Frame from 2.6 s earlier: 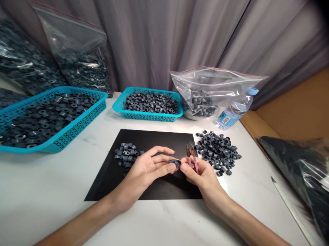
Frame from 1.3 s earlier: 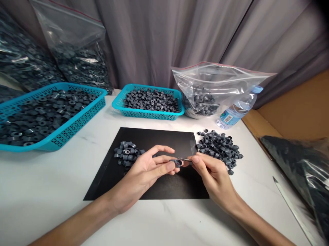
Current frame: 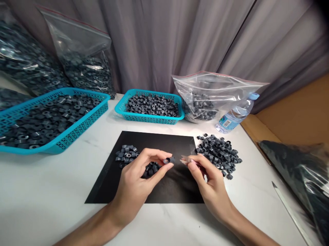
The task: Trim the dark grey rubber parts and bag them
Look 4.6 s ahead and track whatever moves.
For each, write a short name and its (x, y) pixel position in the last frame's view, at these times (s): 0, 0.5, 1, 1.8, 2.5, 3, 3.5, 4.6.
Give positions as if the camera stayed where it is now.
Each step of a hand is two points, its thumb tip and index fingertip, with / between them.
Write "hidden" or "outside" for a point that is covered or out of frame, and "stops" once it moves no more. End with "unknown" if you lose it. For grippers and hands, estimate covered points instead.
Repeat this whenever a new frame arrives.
pink thread snips: (189, 161) (185, 165) (184, 165) (187, 169) (194, 165) (228, 142) (192, 183) (190, 171)
dark grey rubber ring: (169, 161) (170, 163) (169, 165) (173, 167) (173, 166) (175, 166) hidden (175, 172)
left hand: (170, 166)/(166, 160) (168, 167)/(166, 166) (171, 169)/(166, 164) (172, 170)/(167, 166) (176, 170)/(170, 162) (179, 169)/(174, 157) (180, 173)/(174, 156) (179, 174)/(175, 160)
right hand: (191, 164)/(185, 168) (189, 170)/(182, 167) (189, 169)/(181, 167) (190, 169)/(181, 170) (185, 164)/(186, 172) (222, 143)/(223, 143) (192, 177)/(179, 169) (181, 171)/(181, 176)

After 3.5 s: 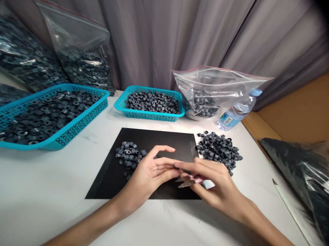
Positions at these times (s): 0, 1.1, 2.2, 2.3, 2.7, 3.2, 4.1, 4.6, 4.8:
pink thread snips: (191, 180) (190, 167) (192, 161) (194, 159) (192, 154) (184, 159) (185, 162) (188, 153) (189, 155)
left hand: (180, 169)/(173, 153) (178, 170)/(175, 157) (176, 168)/(173, 153) (176, 169)/(172, 153) (182, 114)/(177, 105) (213, 66)/(221, 66) (125, 142)/(130, 146) (141, 147)/(145, 147) (144, 146)/(148, 145)
right hand: (192, 174)/(179, 166) (181, 167)/(180, 173) (180, 162)/(184, 173) (183, 158)/(184, 169) (184, 152)/(188, 167) (178, 156)/(185, 169) (176, 162)/(183, 173) (180, 152)/(185, 165) (181, 153)/(185, 166)

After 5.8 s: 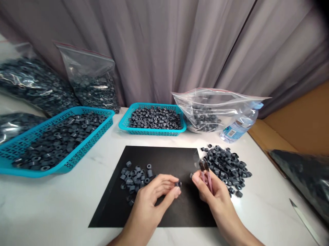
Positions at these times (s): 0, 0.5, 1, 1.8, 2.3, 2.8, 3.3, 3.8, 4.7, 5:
pink thread snips: (206, 176) (199, 180) (193, 188) (192, 191) (188, 193) (187, 192) (192, 184) (192, 193) (200, 182) (199, 175)
dark grey rubber ring: (178, 184) (170, 182) (173, 192) (175, 191) (176, 196) (175, 189) (174, 189) (179, 193) (175, 188) (176, 193)
small dark rubber piece: (192, 176) (188, 180) (183, 190) (183, 190) (183, 190) (182, 189) (182, 189) hidden hidden hidden
left hand: (179, 189)/(177, 184) (168, 182)/(173, 181) (177, 195)/(175, 191) (175, 196)/(178, 190) (174, 199)/(174, 192) (171, 196)/(176, 186) (175, 190)/(180, 183) (177, 194)/(182, 190) (172, 189)/(178, 183) (174, 191)/(180, 187)
right hand: (194, 176)/(194, 185) (188, 180)/(190, 187) (185, 192)/(187, 190) (186, 194)/(185, 191) (181, 197)/(183, 196) (183, 197)/(185, 194) (186, 189)/(182, 192) (186, 194)/(183, 192) (191, 182)/(191, 178) (193, 175)/(195, 187)

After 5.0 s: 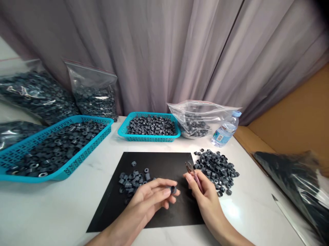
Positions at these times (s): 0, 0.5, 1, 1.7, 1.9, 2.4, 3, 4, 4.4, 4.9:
pink thread snips: (194, 175) (189, 169) (187, 173) (184, 179) (184, 179) (184, 181) (184, 182) (181, 188) stops
dark grey rubber ring: (134, 163) (134, 163) (134, 163) (135, 162) (144, 162) (152, 175) (153, 180) hidden hidden hidden
left hand: (171, 187)/(177, 185) (192, 118)/(193, 118) (202, 104)/(204, 102) (139, 163)/(136, 165) (145, 163)/(142, 165) (151, 174)/(156, 170) (155, 183)/(160, 177) (151, 172)/(152, 170) (143, 155)/(145, 152) (137, 159)/(144, 159)
right hand: (188, 174)/(191, 186) (186, 172)/(178, 176) (185, 172)/(177, 180) (180, 179)/(176, 188) (180, 179)/(177, 188) (180, 182)/(176, 191) (180, 183)/(177, 193) (176, 189)/(176, 199) (176, 187)/(179, 200) (176, 189)/(179, 201)

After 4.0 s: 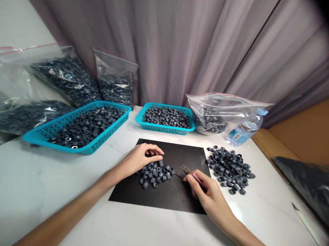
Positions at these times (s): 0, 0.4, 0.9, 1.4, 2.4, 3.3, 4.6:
pink thread snips: (192, 176) (192, 175) (191, 174) (169, 155) (168, 153) (175, 148) (169, 161)
dark grey rubber ring: hidden (158, 142) (154, 146) (145, 153) hidden hidden hidden
handful of dark grey rubber rings: hidden hidden hidden hidden (154, 163) (152, 166) (151, 174)
left hand: (164, 157)/(165, 156) (159, 140)/(160, 137) (153, 143)/(160, 143) (148, 144)/(157, 147) (164, 166)/(157, 159) (157, 154)/(158, 166) (158, 160)/(162, 167)
right hand: (187, 175)/(186, 186) (188, 174)/(188, 186) (187, 176)/(188, 187) (161, 163)/(166, 163) (161, 156)/(164, 161) (167, 153)/(168, 156) (161, 166)/(161, 165)

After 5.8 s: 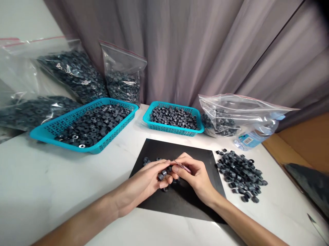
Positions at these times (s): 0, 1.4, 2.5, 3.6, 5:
pink thread snips: (181, 166) (189, 153) (188, 151) (189, 149) (193, 145)
left hand: (171, 161)/(176, 170) (172, 162)/(180, 167) (194, 127)/(182, 151) (260, 93)/(251, 100) (178, 156)/(186, 150)
right hand: (174, 167)/(172, 168) (181, 165)/(185, 160) (178, 155)/(186, 157) (182, 152)/(188, 156) (189, 153)/(184, 152)

